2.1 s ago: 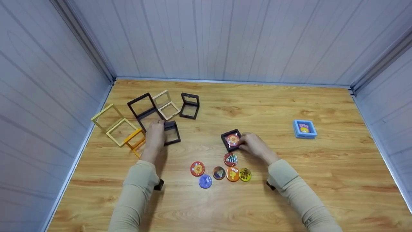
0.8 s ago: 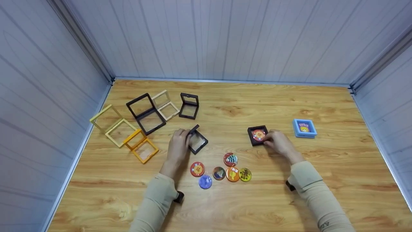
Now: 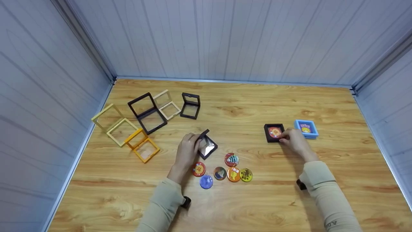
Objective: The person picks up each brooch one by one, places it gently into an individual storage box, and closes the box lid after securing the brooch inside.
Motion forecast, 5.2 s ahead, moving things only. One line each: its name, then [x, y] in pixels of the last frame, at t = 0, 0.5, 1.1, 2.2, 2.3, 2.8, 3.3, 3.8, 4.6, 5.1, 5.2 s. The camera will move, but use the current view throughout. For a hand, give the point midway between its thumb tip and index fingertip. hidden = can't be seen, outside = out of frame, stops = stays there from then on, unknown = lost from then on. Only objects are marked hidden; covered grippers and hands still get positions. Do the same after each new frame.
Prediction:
black box with red-orange brooch inside: [275, 133] [281, 131] stops
red brooch with striped tree design: [232, 159] [232, 159] [232, 159] [232, 159] [232, 159] [232, 159] [232, 159] [232, 159] [227, 156] [221, 152] [220, 151]
left hand: [199, 136] [202, 139] [204, 141] stops
right hand: [278, 138] [284, 135] [287, 134] [255, 145] [252, 147] [239, 154] [232, 157] [229, 158] [224, 155] [218, 150] [217, 150]

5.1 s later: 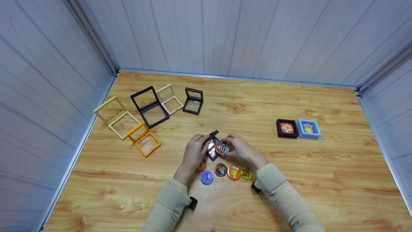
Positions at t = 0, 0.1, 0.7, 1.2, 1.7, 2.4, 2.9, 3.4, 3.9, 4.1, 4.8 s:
red brooch with striped tree design: [223, 148] [222, 148] [217, 147] stops
left hand: [208, 137] [208, 137] [208, 138] [208, 138] [208, 138] [209, 139] [212, 142] [216, 150] [217, 154] [216, 155] [217, 151]
right hand: [220, 147] [218, 147] [212, 146] [210, 146] [213, 145] [220, 147] stops

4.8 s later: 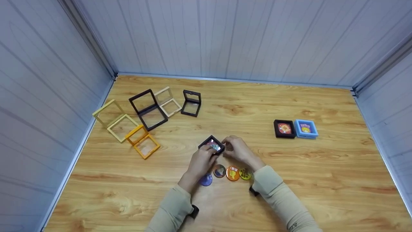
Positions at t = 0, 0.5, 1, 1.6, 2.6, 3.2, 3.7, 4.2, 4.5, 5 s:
small black hinged display box: [212, 146] [213, 148] [214, 147] [224, 147] [247, 141] [253, 137] [258, 135] [261, 133] [262, 132] [264, 131]
red brooch with striped tree design: [214, 147] [213, 149] [214, 147] [225, 147] [247, 141] [253, 137] [258, 134] [261, 132] [262, 132] [264, 130]
small black hinged display box: [191, 105] [191, 105] [191, 105] [191, 105] [193, 104] [194, 108] [197, 111] [198, 118] [200, 123] [205, 132]
left hand: [216, 152] [208, 146] [197, 131] [185, 105] [187, 93] [186, 102] [188, 104] [191, 110] [192, 114] [198, 123]
right hand: [220, 147] [216, 148] [219, 151] [228, 151] [250, 146] [256, 142] [261, 139] [263, 137] [265, 136] [267, 134]

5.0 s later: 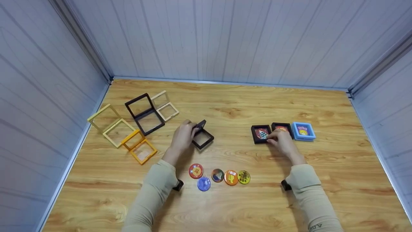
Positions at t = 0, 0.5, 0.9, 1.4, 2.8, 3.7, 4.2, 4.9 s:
small black hinged display box: [202, 137] [205, 144] [207, 148] stops
yellow brooch with black lettering: [244, 177] [244, 177] [244, 177] [244, 177] [244, 177] [244, 177] [245, 174] [231, 159]
left hand: [195, 127] [199, 135] [201, 140] stops
right hand: [265, 138] [265, 137] [265, 137] [263, 136] [241, 174] [239, 177] [240, 174] [227, 158]

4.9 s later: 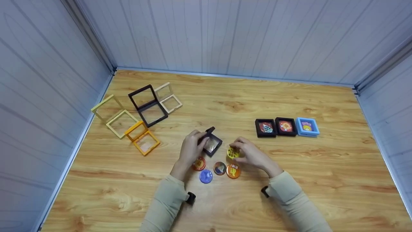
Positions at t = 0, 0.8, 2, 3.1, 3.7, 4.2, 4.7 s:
yellow brooch with black lettering: [234, 153] [219, 145] [212, 143] [211, 144] [213, 145] [211, 143] [210, 142]
left hand: [206, 135] [206, 135] [207, 135] [208, 136] [213, 142] [215, 149] [214, 150]
right hand: [229, 151] [214, 145] [206, 142] [216, 142] stops

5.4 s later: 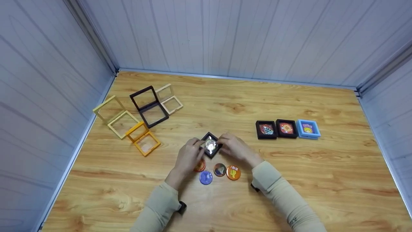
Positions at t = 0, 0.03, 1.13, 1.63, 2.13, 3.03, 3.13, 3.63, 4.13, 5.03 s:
small black hinged display box: [210, 145] [211, 145] [228, 141] [238, 138] [243, 136] [245, 132] stops
yellow brooch with black lettering: [210, 145] [211, 145] [229, 141] [239, 138] [243, 137] [246, 132] stops
orange hinged display box: [144, 140] [144, 140] [144, 140] [146, 141] [148, 141] [172, 147] [174, 149] [181, 153] [186, 155] [188, 156]
left hand: [202, 144] [200, 143] [134, 127] [129, 129] [131, 132] [156, 139] [159, 140] [167, 144] [171, 146] [174, 148]
right hand: [216, 146] [216, 146] [232, 146] [241, 144] [245, 141] [246, 137] [247, 137] [247, 136] [244, 134] [220, 160]

